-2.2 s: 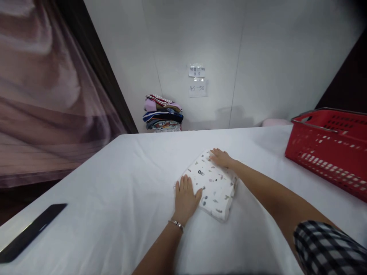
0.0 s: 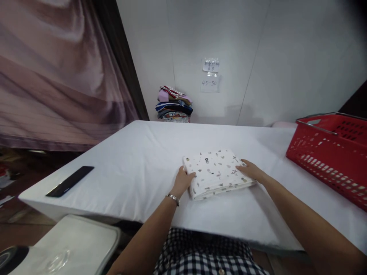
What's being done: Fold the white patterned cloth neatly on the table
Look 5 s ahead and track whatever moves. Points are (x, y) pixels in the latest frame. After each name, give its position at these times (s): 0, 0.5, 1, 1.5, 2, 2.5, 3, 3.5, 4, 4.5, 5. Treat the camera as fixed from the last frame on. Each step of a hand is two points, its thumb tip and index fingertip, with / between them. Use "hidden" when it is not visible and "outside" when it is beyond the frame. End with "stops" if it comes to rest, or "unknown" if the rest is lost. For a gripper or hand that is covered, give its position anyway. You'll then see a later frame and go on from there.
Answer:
white patterned cloth: (217, 172) (214, 176) (213, 175) (210, 172) (207, 172) (207, 172) (208, 172) (206, 171) (210, 170) (202, 166) (202, 167)
left hand: (194, 173)/(187, 168) (186, 172)/(179, 163) (188, 158)/(183, 152) (185, 163)/(182, 161) (180, 185)/(180, 179) (181, 186)/(184, 182) (183, 187)/(186, 182) (183, 173)/(178, 171) (183, 165)/(181, 161) (169, 159)/(170, 160) (183, 167)/(184, 172)
right hand: (236, 166)/(240, 160) (235, 179)/(239, 168) (228, 159)/(235, 151) (227, 162)/(231, 154) (204, 189)/(200, 185) (201, 186)/(198, 185) (201, 189)/(198, 186) (217, 172)/(215, 170) (227, 159)/(232, 152) (221, 157)/(224, 154) (226, 155)/(226, 154)

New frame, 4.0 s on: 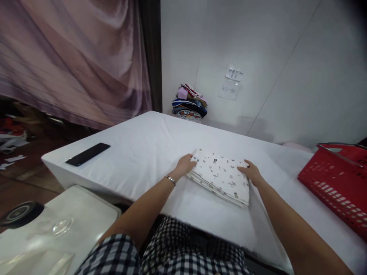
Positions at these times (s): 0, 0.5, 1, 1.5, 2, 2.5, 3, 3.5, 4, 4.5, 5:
white patterned cloth: (220, 173) (213, 168) (213, 168) (213, 169) (213, 169) (213, 168) (213, 169) (213, 168) (223, 167) stops
left hand: (195, 162)/(193, 158) (183, 153)/(182, 155) (195, 164)/(195, 169) (194, 165)/(193, 172) (193, 166)/(192, 169) (192, 165)/(190, 168) (187, 163)/(186, 167) (186, 160)/(186, 166) (200, 157)/(199, 159) (208, 160)/(204, 165) (220, 175)/(216, 179)
right hand: (238, 167)/(244, 161) (232, 163)/(234, 160) (238, 162)/(237, 162) (236, 165)/(236, 162) (236, 164)/(236, 162) (236, 165)/(236, 163) (236, 165)/(236, 163) (236, 165)/(236, 163) (246, 166)/(248, 162) (247, 165)/(247, 165) (247, 166)/(245, 166)

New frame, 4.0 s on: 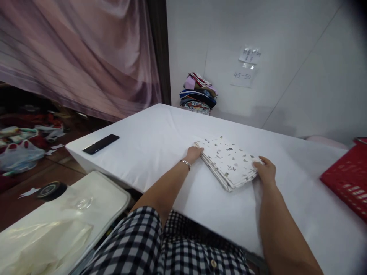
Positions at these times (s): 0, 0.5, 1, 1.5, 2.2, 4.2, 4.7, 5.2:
left hand: (203, 150)/(201, 153) (210, 154)/(205, 159) (221, 170)/(217, 174) (224, 169)/(218, 175) (224, 172)/(218, 177) unknown
right hand: (253, 162)/(256, 158) (254, 160)/(256, 160) (254, 162)/(253, 162) (254, 162)/(252, 162) (252, 162)/(253, 161) (249, 163)/(252, 161) (247, 168)/(249, 166) (242, 165)/(244, 160)

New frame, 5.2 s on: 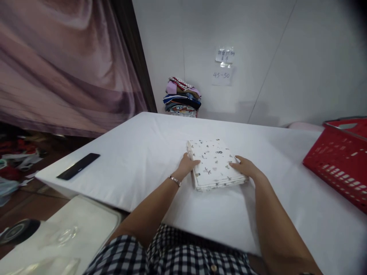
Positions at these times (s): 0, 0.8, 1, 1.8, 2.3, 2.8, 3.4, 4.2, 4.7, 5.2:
white patterned cloth: (214, 163) (215, 163) (216, 164) (216, 163) (216, 165) (216, 166) (217, 173) (216, 173) (202, 160) (204, 158)
left hand: (200, 162)/(190, 154) (203, 181)/(197, 189) (200, 184)/(196, 189) (202, 172)/(194, 169) (203, 167)/(199, 168) (202, 162)/(202, 165) (204, 172)/(205, 179) (195, 153)/(191, 152) (183, 158)/(179, 165) (184, 158)/(179, 152)

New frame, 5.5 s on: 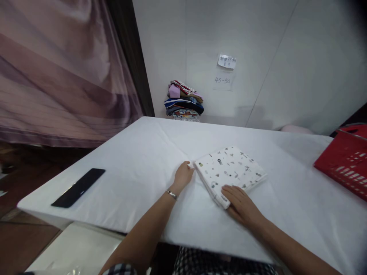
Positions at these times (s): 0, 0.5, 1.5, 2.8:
white patterned cloth: (229, 172) (228, 171) (225, 174) (222, 175)
left hand: (195, 170)/(192, 164) (193, 162)/(196, 159) (205, 167)/(210, 164) (205, 170)/(210, 169)
right hand: (231, 205)/(220, 192) (226, 205)/(216, 193) (245, 154)/(243, 153) (232, 146)/(235, 150)

